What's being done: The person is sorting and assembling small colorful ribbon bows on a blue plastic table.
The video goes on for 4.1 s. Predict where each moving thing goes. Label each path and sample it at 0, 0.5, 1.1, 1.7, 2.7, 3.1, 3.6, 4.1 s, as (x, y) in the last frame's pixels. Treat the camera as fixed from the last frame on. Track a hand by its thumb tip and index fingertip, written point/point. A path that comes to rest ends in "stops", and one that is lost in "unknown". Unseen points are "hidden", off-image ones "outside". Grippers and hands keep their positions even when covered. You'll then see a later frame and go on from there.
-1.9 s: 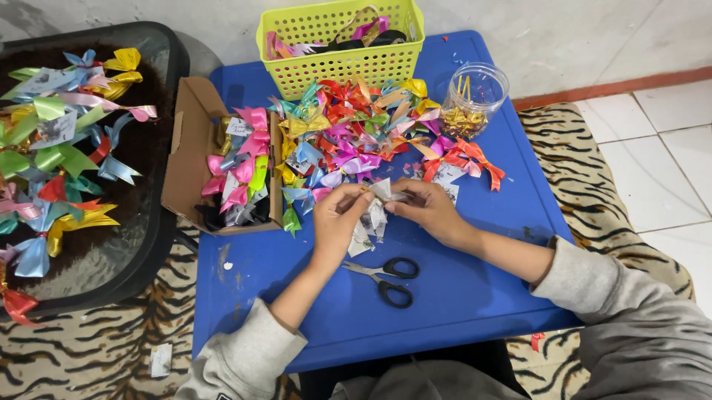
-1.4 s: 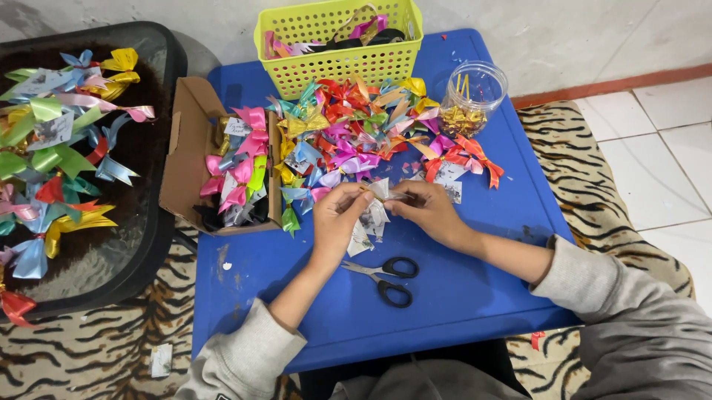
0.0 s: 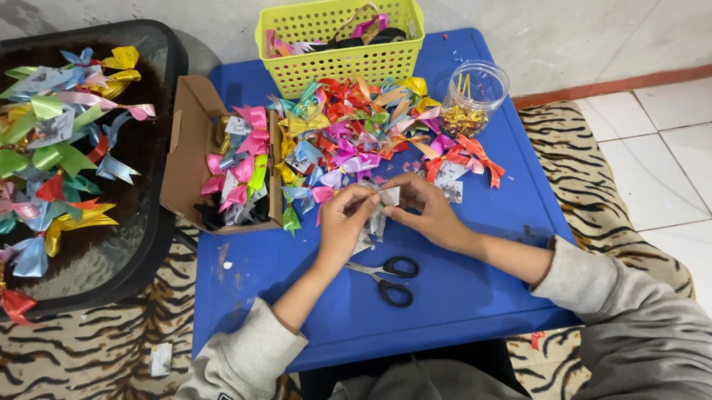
right hand: (382, 211)/(382, 186) (388, 205)/(385, 178) (389, 207)/(386, 203) (386, 215)/(387, 209) (392, 208)/(391, 201) (390, 205)/(388, 194) (386, 202)/(384, 194) (389, 205)/(391, 195)

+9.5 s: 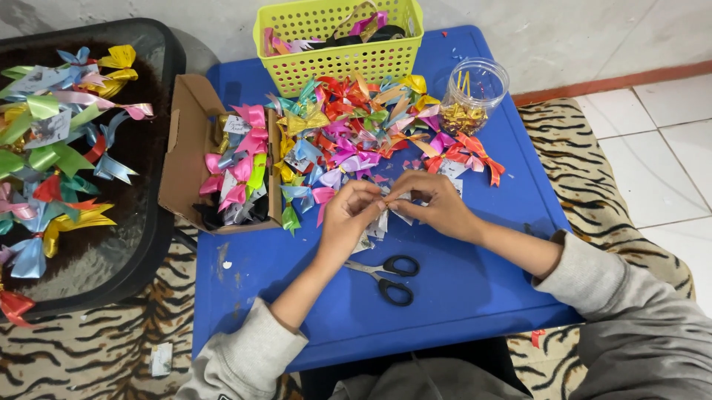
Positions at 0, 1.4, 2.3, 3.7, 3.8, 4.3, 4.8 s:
left hand: (382, 206)/(379, 192) (380, 205)/(372, 189) (380, 203)/(376, 195) (394, 213)/(394, 210) (396, 217)/(393, 213) (385, 205)/(378, 209) (384, 208)/(383, 202)
right hand: (391, 205)/(387, 199) (384, 213)/(387, 206) (383, 209)/(386, 207) (389, 203)/(394, 204) (389, 204)/(394, 205) (389, 202)/(389, 185) (387, 199)/(387, 193)

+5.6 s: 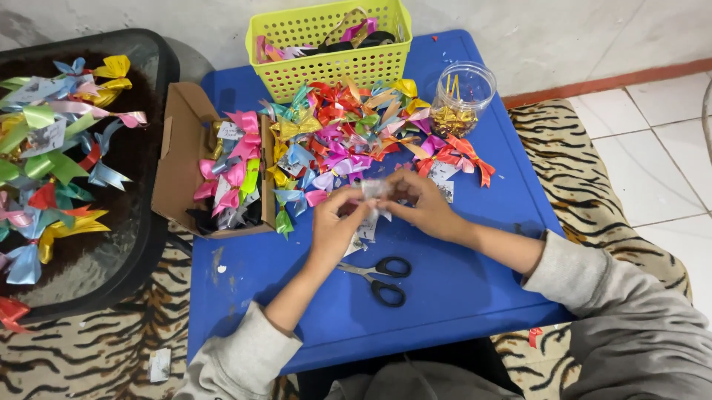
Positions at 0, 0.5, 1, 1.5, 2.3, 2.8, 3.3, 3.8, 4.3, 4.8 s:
silver-white ribbon bow: (375, 196) (377, 196) (377, 198) (377, 197) (377, 198) (378, 198) (378, 199) (376, 198) (377, 196) (381, 179)
left hand: (376, 205)/(372, 199) (373, 205)/(372, 200) (372, 205)/(371, 207) (371, 204)/(370, 207) (373, 204)/(373, 207) (373, 205)/(372, 206) (374, 207)/(373, 208) (374, 206)/(372, 207) (365, 199)/(367, 188) (361, 199)/(367, 190)
right hand: (382, 208)/(384, 190) (384, 202)/(384, 197) (381, 202)/(383, 202) (381, 201)/(382, 196) (383, 206)/(383, 201) (382, 204)/(382, 199) (383, 205)/(381, 201) (382, 203)/(381, 200) (383, 195)/(384, 188) (389, 179)/(401, 169)

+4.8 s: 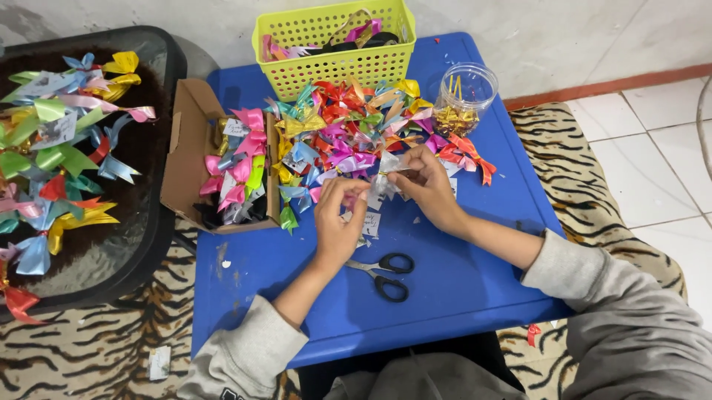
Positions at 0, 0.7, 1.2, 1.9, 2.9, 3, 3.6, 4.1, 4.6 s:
silver-white ribbon bow: (384, 176) (378, 176) (377, 187) (380, 194) (381, 196) (381, 196) (371, 194) (372, 195) (378, 196)
left hand: (364, 194)/(371, 186) (374, 195)/(368, 188) (376, 198)/(373, 195) (384, 200)/(378, 206) (388, 205)/(383, 209) (387, 205)/(382, 209) (370, 194)/(371, 199) (371, 195)/(370, 199) (376, 200)/(374, 203)
right hand: (392, 175)/(404, 166) (382, 192)/(385, 167) (385, 191)/(387, 180) (389, 186)/(390, 188) (392, 181)/(391, 185) (393, 179)/(393, 183) (380, 202)/(385, 205) (385, 203)/(387, 205) (393, 181)/(388, 183)

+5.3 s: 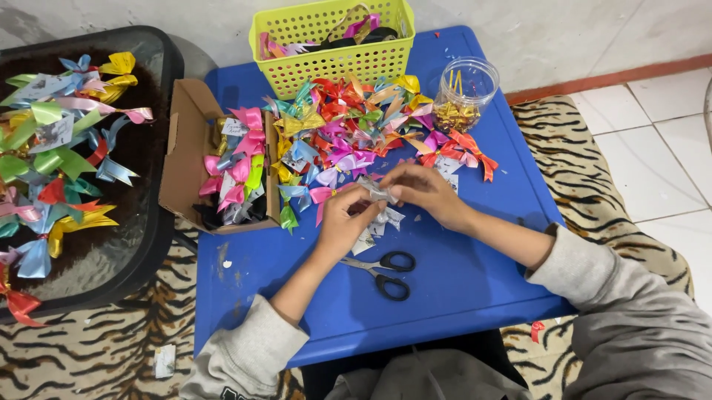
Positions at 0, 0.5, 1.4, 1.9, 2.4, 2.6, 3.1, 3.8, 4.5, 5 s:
silver-white ribbon bow: (379, 198) (378, 193) (370, 186) (376, 186) (370, 185) (369, 184) (382, 191) (347, 166) hidden hidden
left hand: (388, 204)/(381, 208) (380, 198)/(374, 203) (371, 191)/(369, 191) (378, 194)/(376, 191) (371, 190)/(371, 188) (368, 191)/(367, 187) (383, 200)/(380, 197) (336, 166)/(338, 159) (316, 143)/(312, 129) (341, 166)/(338, 146)
right hand: (391, 188)/(383, 183) (398, 170)/(393, 180) (387, 200)/(390, 206) (385, 200)/(383, 203) (385, 203)/(384, 210) (385, 198)/(385, 207) (387, 186)/(382, 184) (389, 181)/(380, 179) (388, 193)/(378, 195) (386, 195)/(377, 197)

